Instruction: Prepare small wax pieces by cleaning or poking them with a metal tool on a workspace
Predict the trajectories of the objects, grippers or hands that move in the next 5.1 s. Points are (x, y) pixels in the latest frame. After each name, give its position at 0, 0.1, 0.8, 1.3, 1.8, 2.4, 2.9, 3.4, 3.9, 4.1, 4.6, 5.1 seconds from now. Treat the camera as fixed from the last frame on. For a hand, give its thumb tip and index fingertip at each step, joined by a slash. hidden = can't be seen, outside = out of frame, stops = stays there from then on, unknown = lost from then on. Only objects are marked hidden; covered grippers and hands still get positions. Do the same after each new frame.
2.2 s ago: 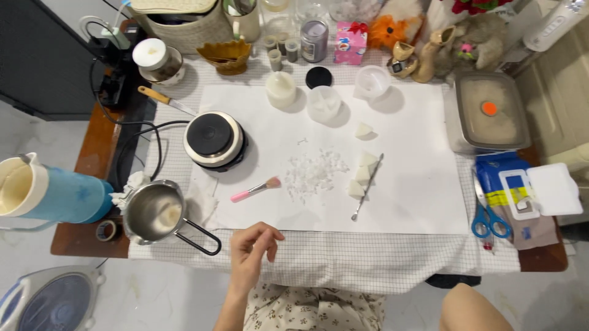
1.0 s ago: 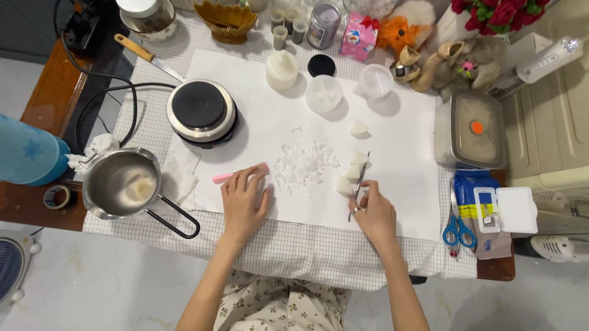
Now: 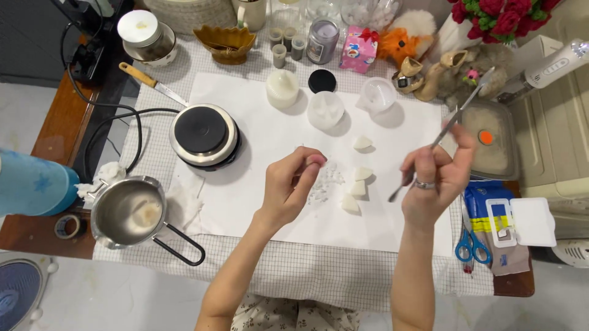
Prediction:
metal sculpting tool: (441, 135) (433, 135) (380, 166) (394, 171) (424, 150) (433, 158) (395, 164) (397, 161) (428, 153) (433, 146) (423, 156) (426, 154)
white wax wedge: (363, 173) (363, 173) (363, 173) (363, 173) (327, 142) (340, 161) (334, 162) (344, 162) (340, 158) stops
left hand: (313, 163)/(320, 164) (304, 155)/(306, 159) (244, 195)/(235, 175) (331, 190)/(334, 169) (329, 110)/(355, 111) (361, 144)/(359, 123) (355, 137)/(344, 135) (358, 163)/(347, 129) (356, 151)/(346, 124) (362, 152)/(350, 124) (361, 159)/(348, 124) (362, 153)/(348, 125)
right hand: (426, 148)/(451, 128) (423, 145)/(456, 122) (357, 167)/(368, 160) (361, 169)/(372, 163) (405, 150)/(406, 137) (410, 175)/(401, 169) (384, 169)/(390, 170) (373, 179)/(361, 162) (378, 169)/(366, 162) (380, 164)/(380, 155) (375, 171)/(374, 159) (373, 163)/(373, 157)

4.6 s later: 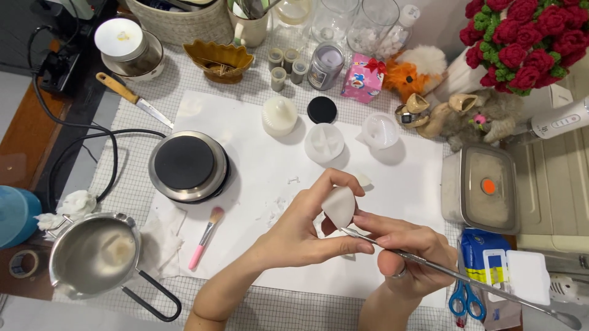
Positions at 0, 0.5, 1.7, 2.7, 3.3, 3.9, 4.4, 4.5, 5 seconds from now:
metal sculpting tool: (451, 272) (452, 266) (442, 261) (441, 270) (439, 268) (444, 266) (388, 245) (388, 244) (383, 238)
white wax wedge: (339, 206) (339, 204) (338, 200) (341, 205) (343, 204) (342, 197) (333, 185) (341, 192) (346, 184)
left hand: (371, 248)/(357, 198) (373, 238)/(358, 197) (369, 234)/(369, 188) (370, 239)/(372, 194) (373, 237)/(373, 192) (375, 229)/(367, 185) (341, 195)/(341, 161) (338, 201)/(352, 165) (337, 192)/(360, 155)
right hand: (387, 264)/(384, 239) (384, 250)/(382, 234) (379, 246)/(376, 231) (380, 257)/(379, 237) (385, 252)/(383, 235) (387, 242)/(386, 229) (348, 211)/(361, 194) (344, 208)/(360, 193) (347, 190)/(354, 190)

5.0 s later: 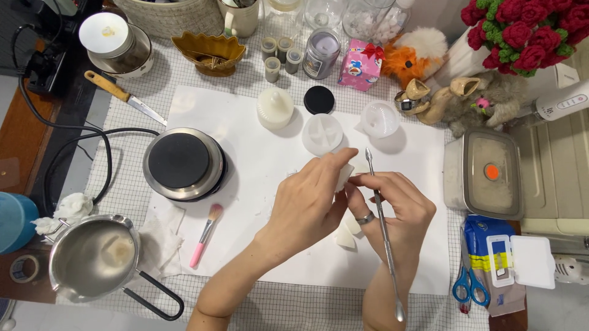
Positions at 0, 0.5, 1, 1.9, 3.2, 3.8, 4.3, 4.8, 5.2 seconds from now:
metal sculpting tool: (384, 232) (400, 243) (386, 247) (412, 257) (429, 259) (451, 248) (452, 251) (456, 253) (457, 250)
white wax wedge: (344, 177) (346, 187) (346, 194) (340, 192) (331, 172) (336, 176) (341, 180) (340, 182) (335, 180)
left hand: (335, 186)/(357, 147) (357, 208)/(366, 172) (338, 217)/(369, 179) (340, 213)/(366, 184) (367, 218)/(348, 155) (371, 220)/(351, 159) (371, 219)/(354, 160) (371, 215)/(351, 165) (369, 214)/(343, 165)
right hand: (345, 183)/(352, 183) (364, 201)/(365, 198) (348, 209)/(353, 205) (370, 231)/(386, 228) (387, 223)/(377, 208) (386, 231)/(385, 213) (384, 227)/(386, 217) (384, 222)/(385, 217) (389, 224)/(389, 215)

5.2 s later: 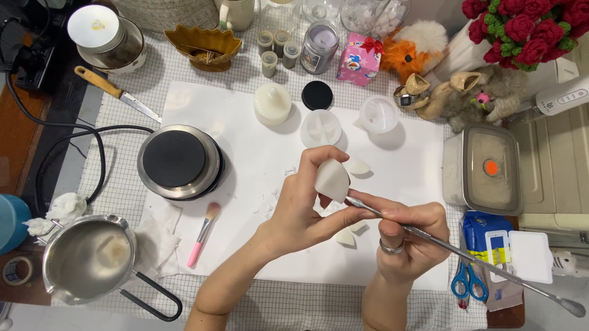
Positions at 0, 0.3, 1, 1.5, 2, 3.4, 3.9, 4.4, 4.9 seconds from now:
metal sculpting tool: (456, 250) (455, 250) (453, 242) (454, 246) (452, 250) (428, 241) (439, 244) (430, 246) (421, 242)
left hand: (367, 214)/(340, 163) (368, 219)/(341, 163) (370, 205)/(339, 167) (365, 208)/(343, 162) (365, 208)/(338, 168) (360, 197)/(332, 161) (339, 203)/(335, 157) (347, 203)/(335, 160) (353, 208)/(333, 162)
right hand: (388, 224)/(387, 215) (386, 228)/(388, 217) (386, 214)/(386, 210) (384, 217)/(382, 210) (382, 218)/(381, 210) (378, 216)/(383, 202) (379, 226)/(379, 209) (373, 228)/(378, 211) (368, 231)/(371, 214)

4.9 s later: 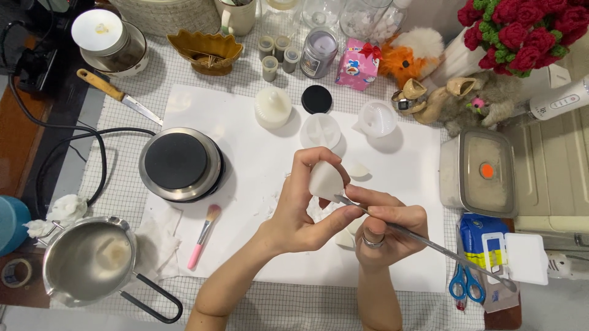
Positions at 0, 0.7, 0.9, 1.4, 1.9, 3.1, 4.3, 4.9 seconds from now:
metal sculpting tool: (421, 239) (419, 231) (429, 229) (465, 235) (446, 246) (447, 249) (425, 242) (433, 243)
white wax wedge: (326, 181) (323, 182) (311, 172) (325, 178) (332, 184) (332, 183) (324, 176) (327, 178)
left hand: (356, 207)/(337, 162) (358, 201)/(337, 167) (355, 199)/(330, 156) (356, 200)/(341, 163) (367, 222)/(347, 171) (367, 215)/(340, 169) (360, 201)/(331, 162) (356, 210)/(339, 164)
right hand: (371, 229)/(373, 213) (384, 225)/(387, 207) (386, 226)/(387, 207) (419, 240)/(412, 218) (383, 232)/(379, 216) (383, 225)/(383, 214) (369, 220)/(373, 206) (375, 231)/(373, 212)

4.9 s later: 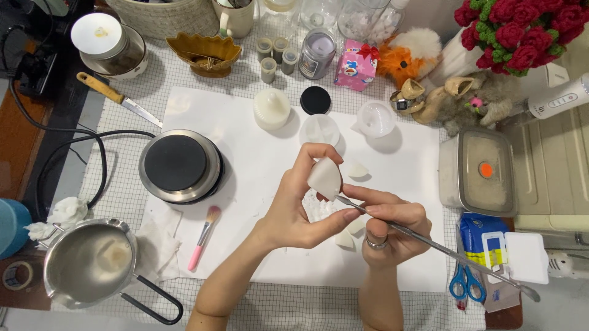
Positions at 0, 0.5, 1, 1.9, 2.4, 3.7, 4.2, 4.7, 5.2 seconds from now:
metal sculpting tool: (431, 243) (439, 244) (439, 243) (432, 240) (442, 242) (437, 239) (438, 239) (452, 234) (453, 237)
left hand: (354, 211)/(337, 165) (361, 205)/(338, 168) (362, 207)/(339, 170) (356, 210)/(335, 168) (332, 186)/(343, 164) (362, 207)/(339, 174) (360, 209)/(344, 179) (352, 197)/(332, 168) (360, 214)/(345, 170)
right hand: (373, 231)/(372, 212) (375, 226)/(371, 214) (370, 224)/(368, 214) (373, 227)/(369, 213) (394, 216)/(392, 203) (377, 221)/(373, 209) (374, 222)/(372, 209) (388, 217)/(382, 206) (391, 222)/(385, 208)

